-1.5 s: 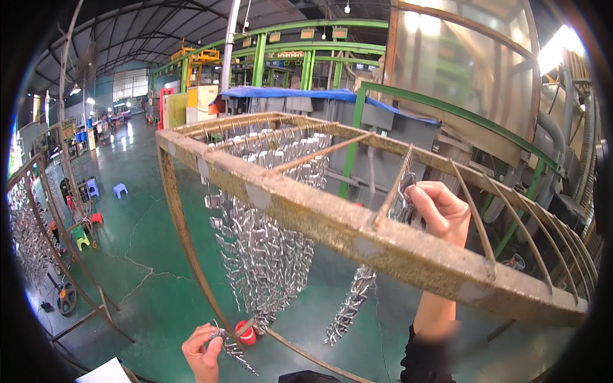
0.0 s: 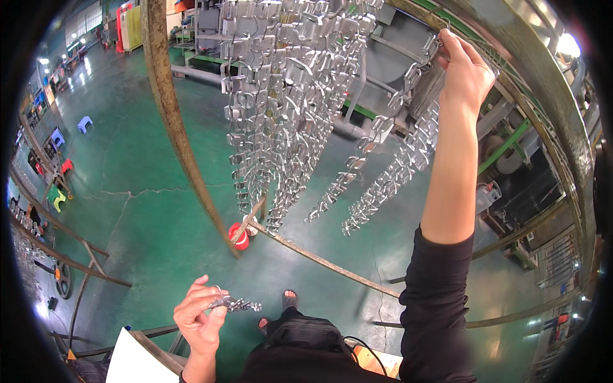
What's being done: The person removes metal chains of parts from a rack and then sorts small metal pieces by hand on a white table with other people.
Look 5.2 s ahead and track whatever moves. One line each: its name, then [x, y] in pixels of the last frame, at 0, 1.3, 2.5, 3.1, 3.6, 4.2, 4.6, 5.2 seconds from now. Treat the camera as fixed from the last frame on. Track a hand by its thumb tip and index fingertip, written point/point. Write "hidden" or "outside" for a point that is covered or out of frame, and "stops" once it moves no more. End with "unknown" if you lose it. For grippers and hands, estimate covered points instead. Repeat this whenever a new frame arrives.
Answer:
chain of silver metal buckles: [236, 304] [226, 270] [226, 268] [224, 274] [234, 273] [232, 281] stops
chain of silver metal buckles: [369, 144] [381, 117] [373, 116] stops
chain of silver metal buckles: [402, 170] [402, 170] [402, 170] [402, 170] [402, 170] [402, 170] [423, 158] [419, 167]
left hand: [228, 307]/[223, 298] [225, 278]/[223, 271] [219, 275]/[216, 268] [214, 275]/[215, 268] [220, 276]/[218, 269] [221, 282]/[219, 274] stops
right hand: [448, 34]/[446, 35] [444, 17]/[446, 20] [442, 38]/[442, 42] [510, 69]/[504, 66] [505, 62]/[500, 59] [505, 60]/[500, 57] [516, 64]/[511, 61] [489, 82]/[487, 80]

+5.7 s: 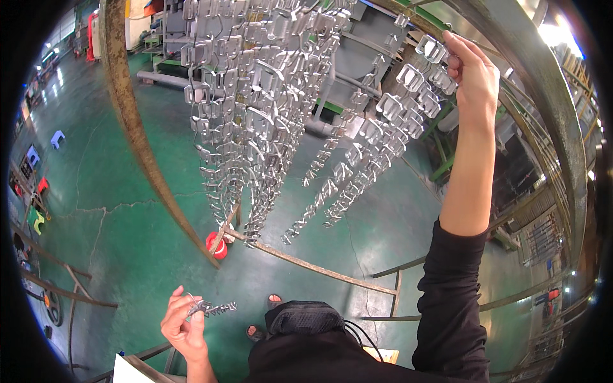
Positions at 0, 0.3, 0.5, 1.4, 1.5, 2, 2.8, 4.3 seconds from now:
chain of silver metal buckles: [213, 308] [207, 306] [202, 303] [202, 290] [201, 289] [199, 293] [204, 292] [219, 298]
chain of silver metal buckles: [356, 153] [352, 126] [359, 115] [353, 105] stops
chain of silver metal buckles: [385, 158] [385, 158] [385, 158] [385, 158] [385, 158] [385, 158] [385, 158] [412, 151]
left hand: [201, 312]/[198, 303] [202, 312]/[196, 303] [201, 309]/[196, 300] [201, 296]/[196, 289] [201, 295]/[197, 289] [200, 296]/[196, 290] [199, 297]/[196, 290] [208, 298]/[204, 291]
right hand: [449, 35]/[447, 37] [438, 22]/[437, 26] [435, 17]/[435, 20] [424, 12]/[424, 13] [422, 12]/[422, 15] [421, 14]/[428, 16] [459, 43]/[461, 49] [471, 82]/[469, 80]

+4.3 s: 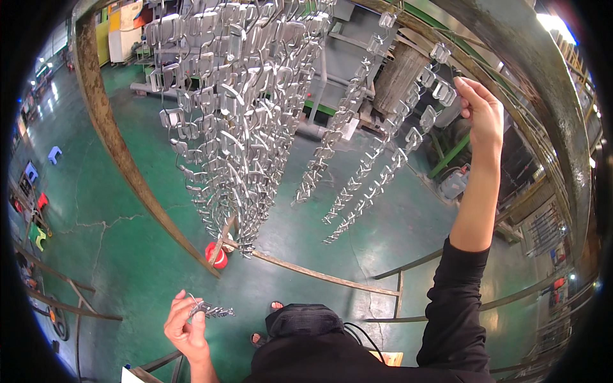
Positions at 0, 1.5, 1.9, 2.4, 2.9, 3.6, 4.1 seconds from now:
chain of silver metal buckles: [213, 311] [207, 303] [206, 303] [208, 311] [217, 317] [224, 311] [226, 321]
chain of silver metal buckles: [399, 156] [348, 116] [345, 116] [341, 125] [359, 126] [360, 135] [362, 134]
left hand: [202, 312]/[199, 305] [207, 311]/[202, 304] [204, 309]/[201, 301] [184, 314]/[185, 306] [177, 316]/[178, 305] [182, 315]/[182, 304] [186, 318]/[186, 309]
right hand: [459, 80]/[456, 78] [419, 5]/[416, 4] [414, 7]/[412, 9] [415, 11]/[408, 9] [408, 6]/[407, 7] [398, 4]/[400, 10] [437, 35]/[438, 40]

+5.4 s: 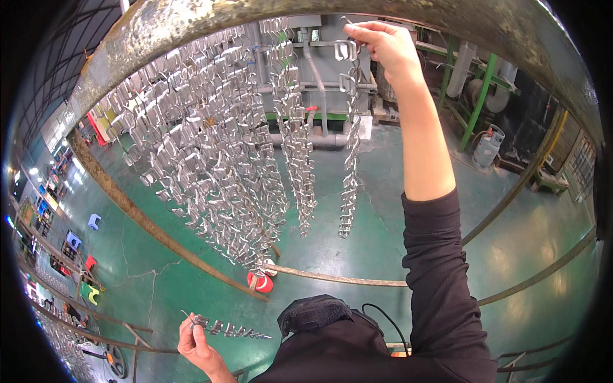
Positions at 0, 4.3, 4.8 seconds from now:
chain of silver metal buckles: [230, 330] [234, 268] [256, 182]
chain of silver metal buckles: [351, 144] [295, 155] hidden
left hand: [196, 327]/[198, 320] [191, 240]/[194, 225] [231, 109]/[236, 105]
right hand: [348, 29]/[350, 30] [262, 47]/[268, 44] [233, 84]/[241, 89]

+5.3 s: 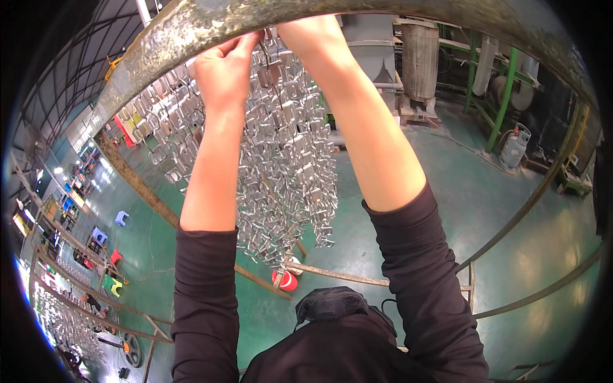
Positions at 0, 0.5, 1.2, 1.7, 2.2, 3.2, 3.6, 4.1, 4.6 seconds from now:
stool with square wooden seat: hidden hidden outside outside outside [419, 374] [420, 378] outside outside
left hand: [255, 27]/[255, 29] [251, 37]/[247, 36] outside/[236, 377] unknown
right hand: [269, 9]/[274, 3] [269, 14]/[275, 7] [347, 274]/[351, 266] outside outside outside outside outside outside

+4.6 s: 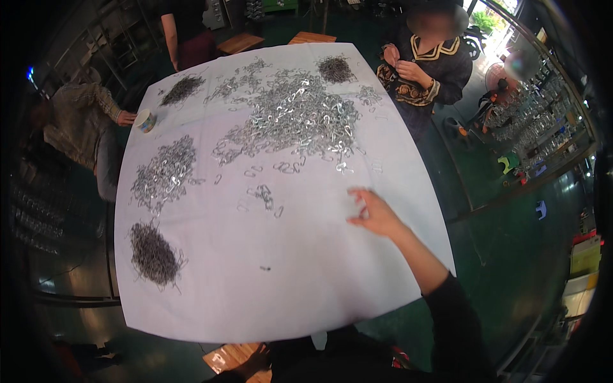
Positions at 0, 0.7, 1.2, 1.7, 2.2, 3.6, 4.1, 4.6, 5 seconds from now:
stool with square wooden seat: [236, 362] [220, 358] [208, 354] stops
tangled clump of silver hooks: [330, 129] [322, 129] [304, 184] [265, 215] [287, 176] [318, 183] [335, 192] [330, 203] [330, 203]
left hand: [273, 367]/[278, 363] [237, 352]/[242, 352] [261, 283]/[265, 272] [262, 280]/[254, 262] [249, 259]/[243, 243] [257, 196]/[257, 180] [295, 262]/[296, 256] [258, 244]/[260, 238] [252, 241]/[252, 234]
right hand: [350, 222]/[351, 194] [324, 140]/[321, 123] [306, 174]/[319, 155] [266, 192]/[281, 170] [299, 150]/[310, 127] [329, 151]/[331, 139] [343, 184]/[351, 164] [313, 254]/[322, 244] [334, 216]/[335, 213]

